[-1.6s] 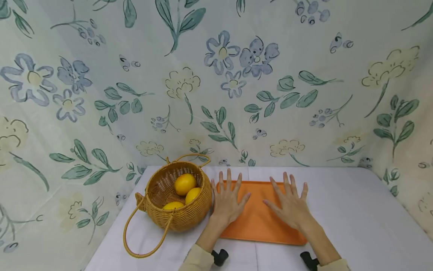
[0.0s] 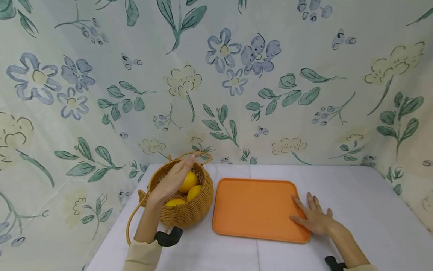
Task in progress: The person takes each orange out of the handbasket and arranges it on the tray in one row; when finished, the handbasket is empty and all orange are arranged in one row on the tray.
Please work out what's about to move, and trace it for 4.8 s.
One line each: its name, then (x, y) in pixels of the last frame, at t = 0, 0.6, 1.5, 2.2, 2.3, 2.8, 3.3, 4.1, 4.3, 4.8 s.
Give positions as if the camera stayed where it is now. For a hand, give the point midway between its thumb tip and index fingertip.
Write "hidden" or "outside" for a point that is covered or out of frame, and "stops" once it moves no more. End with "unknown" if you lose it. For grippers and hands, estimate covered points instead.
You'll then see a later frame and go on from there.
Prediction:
yellow orange: (189, 181) (189, 181) (189, 181) (187, 185) (187, 185) (186, 185) (188, 182) (187, 172) (187, 168) (201, 159)
left hand: (200, 155) (187, 155) (191, 179) (192, 182) (193, 182) (193, 183) (193, 180) (190, 171) (188, 166) (201, 156)

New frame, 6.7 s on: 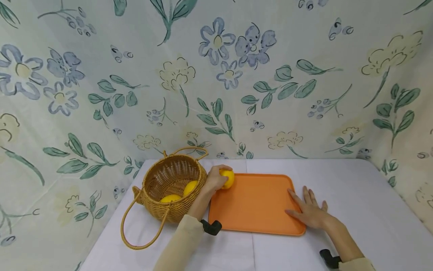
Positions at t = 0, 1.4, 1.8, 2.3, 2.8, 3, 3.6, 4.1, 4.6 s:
left hand: (233, 176) (232, 172) (232, 170) (231, 158) (208, 138) (198, 137) (189, 163) (189, 180) (194, 184)

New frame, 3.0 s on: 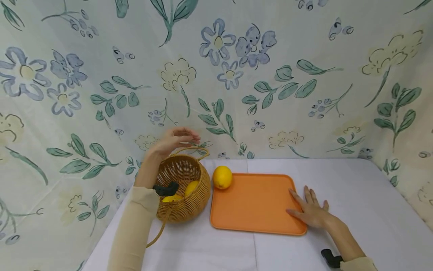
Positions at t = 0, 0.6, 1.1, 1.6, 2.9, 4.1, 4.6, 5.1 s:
left hand: (199, 137) (190, 163) (190, 180) (195, 184) (193, 186) (195, 180) stops

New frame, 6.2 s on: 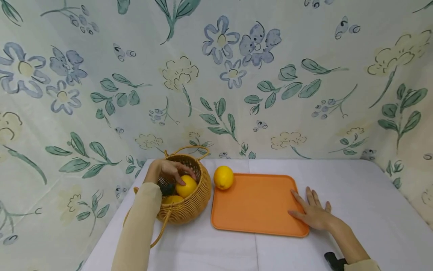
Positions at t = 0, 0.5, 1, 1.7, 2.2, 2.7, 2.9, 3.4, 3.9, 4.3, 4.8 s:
yellow orange: (187, 186) (187, 181) (184, 175) (200, 153) (231, 157) (246, 169) (248, 175) (249, 179) (248, 180) stops
left hand: (194, 183) (194, 178) (191, 171) (205, 148) (234, 152) (253, 165) (256, 171) (255, 178) (255, 181) (252, 180) (251, 179)

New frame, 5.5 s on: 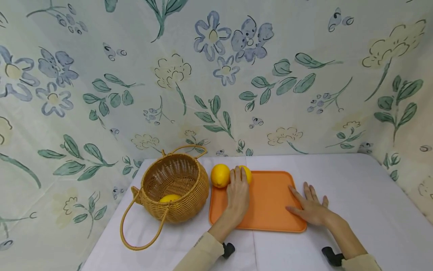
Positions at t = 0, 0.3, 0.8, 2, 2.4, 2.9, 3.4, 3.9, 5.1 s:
left hand: (245, 176) (245, 176) (246, 177) (223, 155) (186, 151) (177, 166) (179, 178) (176, 194) (180, 198)

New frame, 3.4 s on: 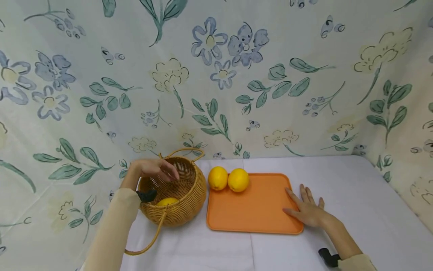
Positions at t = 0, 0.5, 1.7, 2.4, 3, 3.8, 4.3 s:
yellow orange: (168, 202) (168, 202) (169, 203) (173, 199) (175, 197) (178, 176) (198, 151)
left hand: (176, 181) (174, 197) (177, 201) (183, 193) (184, 192) (184, 170) (201, 145)

